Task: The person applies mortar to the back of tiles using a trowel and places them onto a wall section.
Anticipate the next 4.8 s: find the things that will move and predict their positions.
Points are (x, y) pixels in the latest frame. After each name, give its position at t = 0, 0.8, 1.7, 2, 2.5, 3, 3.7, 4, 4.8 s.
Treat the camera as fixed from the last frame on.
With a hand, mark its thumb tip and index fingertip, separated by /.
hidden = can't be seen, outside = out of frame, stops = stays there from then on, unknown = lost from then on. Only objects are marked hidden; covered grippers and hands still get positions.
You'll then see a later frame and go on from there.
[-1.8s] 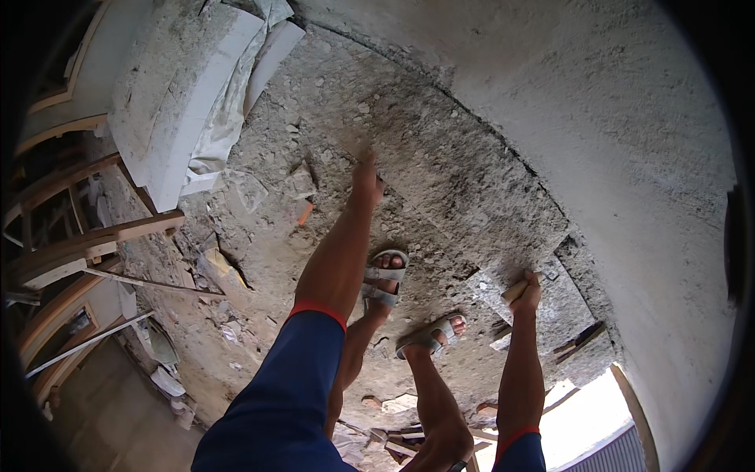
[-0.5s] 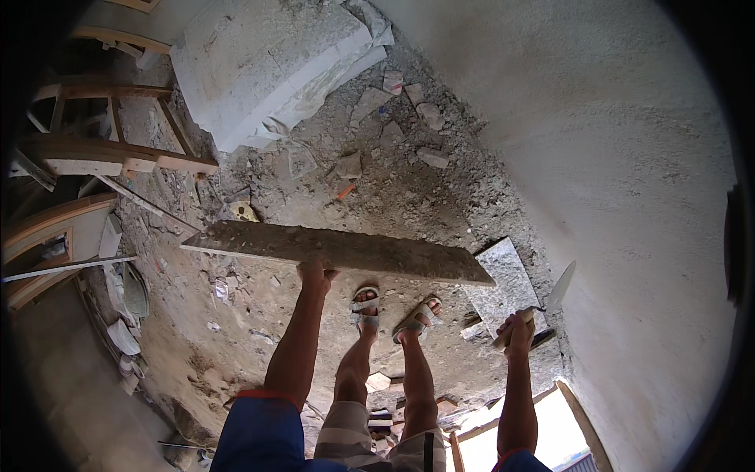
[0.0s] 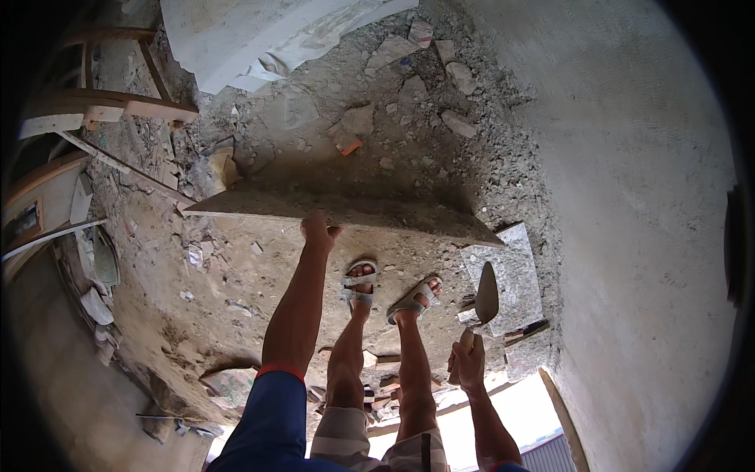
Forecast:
long brown board: (344, 211) (233, 313) (153, 426) (138, 418) (112, 440) (100, 460) hidden hidden hidden
trowel with wooden handle: (483, 313) (374, 337) (226, 441) (258, 451) outside outside (277, 464) (249, 465) outside
left hand: (319, 206)/(321, 207) (319, 335)/(315, 325) (236, 460)/(226, 446) (222, 458)/(213, 440) (167, 470)/(152, 454) outside unknown
right hand: (457, 342)/(461, 338) (376, 363)/(394, 372) outside outside/(306, 460) outside outside outside outside outside

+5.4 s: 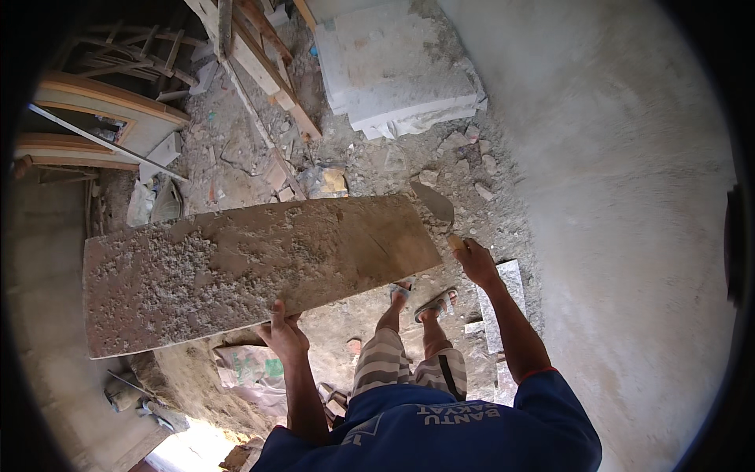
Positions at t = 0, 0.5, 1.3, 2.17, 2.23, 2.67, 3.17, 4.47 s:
long brown board: (262, 262) (250, 268) (248, 261) (182, 259) (178, 249) (225, 213) (287, 211) (403, 179)
trowel with wooden handle: (445, 223) (426, 217) (445, 227) (388, 240) (375, 242) (407, 258) (456, 215) (443, 204)
left hand: (277, 303)/(261, 298) (278, 309)/(269, 312) (270, 307)/(256, 307) (281, 304)/(270, 299) (294, 301)/(287, 296) (338, 291)/(323, 282) (134, 340)/(159, 283) (363, 205)/(346, 208)
right hand: (454, 252)/(459, 248) (423, 248)/(428, 228) (462, 248)/(463, 251) (395, 276)/(399, 273) (380, 281)/(385, 278) (399, 264)/(398, 261) (438, 234)/(439, 225) (456, 222)/(459, 209)

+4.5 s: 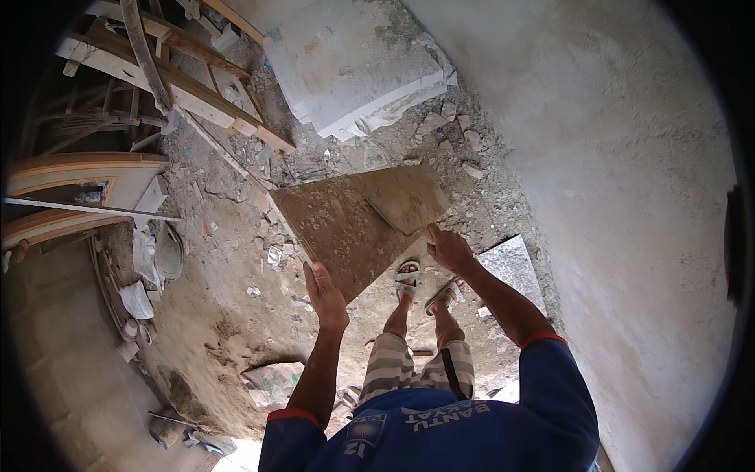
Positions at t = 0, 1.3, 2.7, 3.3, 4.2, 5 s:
long brown board: (356, 222) (360, 178) (374, 188) (385, 200) (387, 208) (376, 199)
trowel with wooden handle: (413, 228) (364, 212) (412, 241) (431, 227) (458, 201) (420, 221)
left hand: (314, 267)/(305, 263) (340, 221)/(326, 217) (329, 233)/(329, 233) (354, 246)/(334, 240) (355, 233)/(334, 239) (352, 233)/(328, 236)
right hand: (431, 246)/(432, 230) (405, 222)/(399, 204) (450, 252)/(446, 234) (453, 239)/(454, 229) (467, 210)/(471, 207) (441, 220)/(439, 211)

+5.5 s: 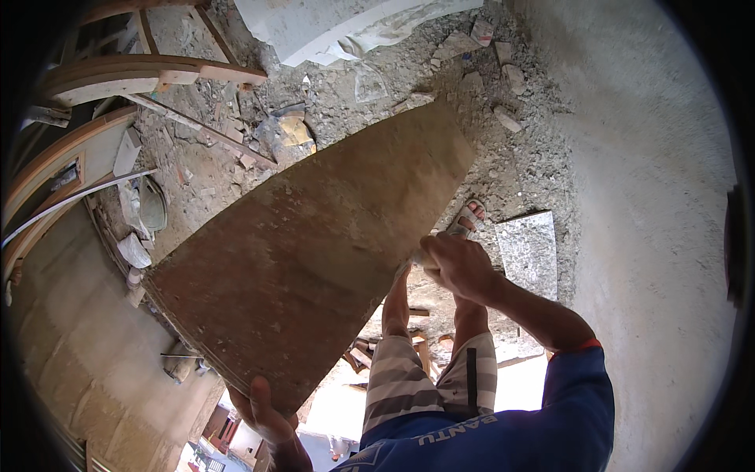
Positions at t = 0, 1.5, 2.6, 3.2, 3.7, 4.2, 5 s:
long brown board: (324, 242) (342, 212) (353, 200) (362, 191) (364, 185) (363, 185) (350, 198)
trowel with wooden handle: (407, 254) (421, 160) (450, 122) (463, 141) (466, 148) (481, 159) (467, 139)
left hand: (254, 379)/(231, 347) (259, 349)/(236, 327) (259, 319)/(243, 322) (274, 300)/(257, 303) (266, 299)/(249, 302) (258, 282)/(239, 288) (237, 307)/(228, 310)
right hand: (429, 260)/(431, 242) (447, 177)/(453, 166) (468, 130)/(467, 125) (481, 159)/(483, 150) (487, 161)/(488, 155) (501, 176)/(498, 170) (481, 155)/(484, 151)

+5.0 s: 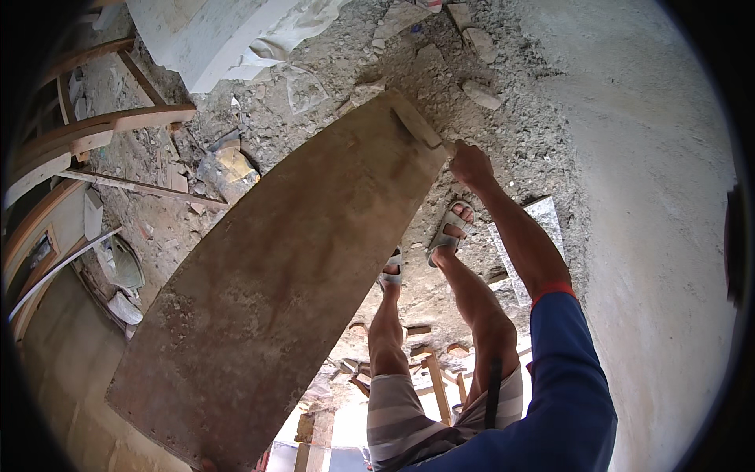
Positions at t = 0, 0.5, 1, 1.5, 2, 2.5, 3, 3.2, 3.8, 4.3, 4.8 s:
long brown board: (289, 260) (288, 261) outside hidden outside (608, 179) (512, 98) (505, 98) (496, 122) (505, 133) (535, 158)
trowel with wooden handle: (432, 139) (426, 132) (487, 298) (523, 429) outside (587, 310) (505, 147) (494, 134) (525, 190) (523, 270) (522, 269)
white speckled tile: (533, 242) (533, 242) (533, 242) (533, 242) (533, 242) (533, 242) (533, 242) (533, 242) (533, 242) (533, 242) (533, 261)
left hand: (187, 431)/(182, 430) (186, 441)/(182, 439) outside unknown
right hand: (456, 157)/(459, 151) (454, 151)/(454, 144) (493, 310)/(504, 291) (531, 443)/(524, 412) (605, 463)/(601, 443) (620, 306)/(605, 283) (532, 147)/(519, 139) (518, 131)/(505, 126) (522, 194)/(525, 199) (513, 258)/(512, 259) (522, 256)/(520, 258)

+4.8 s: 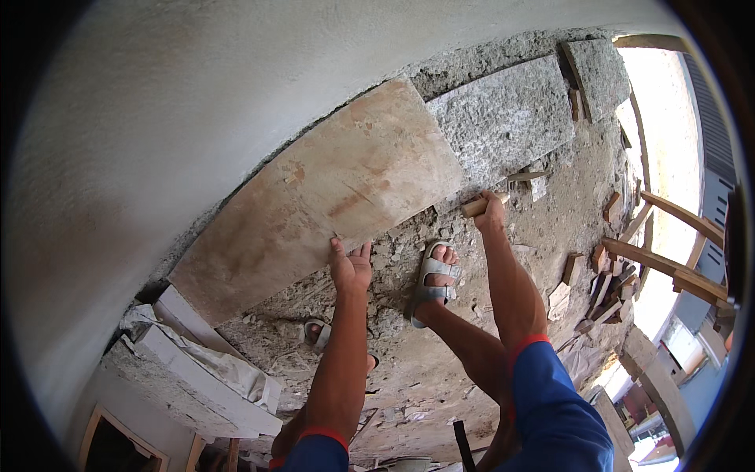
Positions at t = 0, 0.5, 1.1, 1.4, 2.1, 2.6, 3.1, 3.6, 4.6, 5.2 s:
long brown board: (321, 192) (329, 191) (330, 218) (330, 218) (330, 218) (330, 218) (330, 218) (330, 218) (330, 218) hidden
trowel with wooden handle: (501, 191) (558, 199) (585, 336) (600, 408) (640, 444) (625, 460) (590, 470) (584, 443) (557, 375) (544, 346)
white speckled tile: (501, 123) (545, 143) (631, 329) hidden hidden hidden (643, 463) (626, 402) (599, 362) (582, 340)
left hand: (328, 240)/(339, 235) (342, 237)/(355, 233) (542, 342)/(533, 323) (626, 417)/(598, 419) (668, 436)/(664, 432) unknown
right hand: (481, 190)/(485, 190) (536, 201)/(536, 199) (571, 340)/(565, 335) (590, 423)/(587, 419) (634, 454)/(629, 457) (620, 469)/(616, 469) outside (573, 466)/(573, 456) (543, 398)/(545, 394) (529, 369)/(531, 366)

